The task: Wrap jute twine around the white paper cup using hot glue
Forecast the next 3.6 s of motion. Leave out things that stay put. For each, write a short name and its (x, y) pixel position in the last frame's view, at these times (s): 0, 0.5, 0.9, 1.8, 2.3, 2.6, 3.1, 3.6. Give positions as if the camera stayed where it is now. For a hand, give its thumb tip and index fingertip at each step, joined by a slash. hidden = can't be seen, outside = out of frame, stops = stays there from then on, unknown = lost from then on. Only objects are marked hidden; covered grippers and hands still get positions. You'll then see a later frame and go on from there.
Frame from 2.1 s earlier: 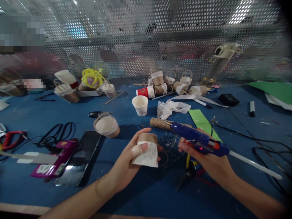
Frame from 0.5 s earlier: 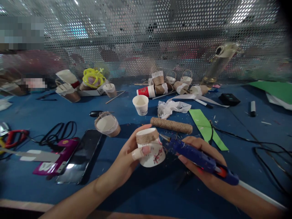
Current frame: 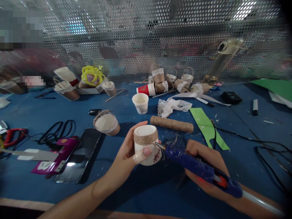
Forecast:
white paper cup partly wrapped in jute twine: (147, 145) (146, 146) (147, 145) (148, 146) (156, 151) (155, 149) (157, 153) (159, 155)
blue hot glue gun with glue stick: (200, 168) (200, 166) (200, 168) (199, 148) (197, 148) (201, 145) (196, 137) (195, 139)
left hand: (149, 148)/(146, 124) (150, 148)/(144, 124) (150, 148)/(145, 124) (143, 144)/(146, 126) (155, 151)/(154, 132) (155, 149)/(153, 132) (157, 150)/(155, 132) (157, 152)/(158, 135)
right hand: (185, 166)/(199, 166) (185, 162)/(201, 165) (185, 164)/(202, 166) (184, 151)/(194, 156) (173, 155)/(178, 147) (177, 151)/(180, 150) (177, 147)/(181, 151) (176, 148)/(179, 147)

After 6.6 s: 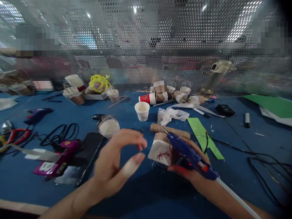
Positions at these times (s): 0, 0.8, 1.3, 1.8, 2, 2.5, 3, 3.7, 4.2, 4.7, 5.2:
white paper cup partly wrapped in jute twine: (161, 150) (154, 148) (149, 151) (148, 148) (148, 147) (148, 147) (148, 147) (151, 150) (155, 151) (155, 152) (156, 156)
blue hot glue gun with glue stick: (191, 155) (192, 159) (194, 166) (192, 167) (191, 168) (191, 168) (192, 170) (194, 154) (193, 156) (193, 154) (192, 147)
right hand: (169, 168)/(176, 140) (171, 165)/(174, 146) (180, 163)/(187, 171) (183, 167)/(191, 169) (183, 166)/(193, 169) (185, 166)/(193, 168) (184, 166)/(193, 168) (174, 160)/(178, 153) (171, 159)/(176, 154) (171, 156)/(175, 156) (173, 154)/(176, 155)

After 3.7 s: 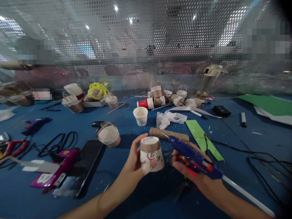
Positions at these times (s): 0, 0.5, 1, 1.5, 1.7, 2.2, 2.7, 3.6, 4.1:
white paper cup partly wrapped in jute twine: (151, 155) (155, 156) (155, 157) (157, 161) (158, 163) (158, 164) (159, 165) (155, 163) (148, 159)
blue hot glue gun with glue stick: (194, 157) (193, 159) (193, 157) (191, 150) (192, 150) (192, 150) (189, 149) (190, 157) (196, 172)
left hand: (154, 160)/(146, 137) (160, 167)/(149, 140) (160, 166)/(150, 140) (159, 166)/(153, 142) (158, 167)/(155, 143) (159, 169)/(155, 144) (159, 170)/(156, 144) (154, 164)/(155, 141) (146, 160)/(146, 135)
right hand: (174, 164)/(178, 156) (172, 163)/(176, 158) (171, 160)/(176, 160) (173, 158)/(176, 159) (174, 157)/(176, 158) (173, 156)/(176, 158) (173, 156)/(176, 156) (172, 162)/(175, 161) (181, 170)/(193, 176)

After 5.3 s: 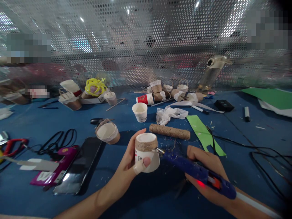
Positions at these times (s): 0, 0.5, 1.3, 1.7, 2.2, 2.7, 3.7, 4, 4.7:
white paper cup partly wrapped in jute twine: (147, 153) (148, 152) (153, 154) (158, 157) (158, 158) (159, 159) (153, 157) (148, 154) (147, 153)
blue hot glue gun with glue stick: (197, 172) (198, 172) (199, 158) (192, 157) (194, 148) (192, 147) (191, 153) (200, 164) (200, 172)
left hand: (147, 156)/(143, 131) (145, 153)/(143, 131) (149, 154)/(148, 136) (158, 160)/(153, 139) (158, 160)/(153, 140) (158, 162)/(155, 141) (155, 160)/(153, 139) (147, 158)/(150, 138) (144, 157)/(147, 139)
right hand: (185, 167)/(200, 171) (185, 167)/(201, 171) (177, 160)/(182, 152) (173, 159)/(176, 156) (176, 155)/(177, 154) (174, 153)/(178, 154) (172, 160)/(178, 156) (180, 164)/(189, 168) (184, 170)/(200, 173)

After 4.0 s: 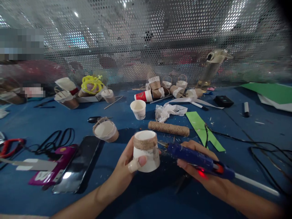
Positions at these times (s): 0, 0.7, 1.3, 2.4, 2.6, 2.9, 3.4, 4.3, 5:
white paper cup partly wrapped in jute twine: (146, 151) (146, 150) (146, 149) (148, 149) (148, 149) (146, 149) (147, 150) (156, 152) (158, 155)
blue hot glue gun with glue stick: (198, 160) (198, 168) (199, 168) (198, 166) (199, 168) (199, 164) (203, 155) (196, 149) (193, 147)
left hand: (145, 155)/(148, 136) (142, 155)/(146, 137) (141, 154)/(144, 136) (141, 149)/(146, 133) (141, 150)/(147, 133) (140, 149)/(148, 134) (139, 149)/(146, 133) (156, 155)/(150, 133) (157, 158)/(153, 136)
right hand: (179, 161)/(188, 165) (183, 166)/(199, 170) (183, 165)/(199, 169) (183, 163)/(199, 169) (184, 166)/(199, 170) (184, 163)/(197, 168) (186, 155)/(194, 161) (173, 153)/(177, 153) (174, 152)/(179, 150)

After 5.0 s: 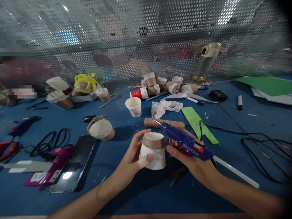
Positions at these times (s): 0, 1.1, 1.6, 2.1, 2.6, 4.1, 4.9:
white paper cup partly wrapped in jute twine: (153, 151) (151, 150) (150, 153) (144, 147) (142, 147) (149, 150) (151, 152)
blue hot glue gun with glue stick: (187, 141) (184, 139) (186, 147) (192, 154) (191, 161) (184, 150) (187, 140)
left hand: (152, 154)/(148, 132) (154, 156)/(149, 130) (148, 148)/(153, 134) (144, 150)/(145, 130) (142, 150)/(140, 126) (151, 152)/(150, 132) (153, 156)/(152, 135)
right hand: (168, 147)/(174, 145) (167, 146)/(173, 141) (165, 151)/(171, 150) (173, 155)/(183, 157) (178, 158)/(190, 160) (165, 158)/(168, 146) (168, 146)/(172, 148)

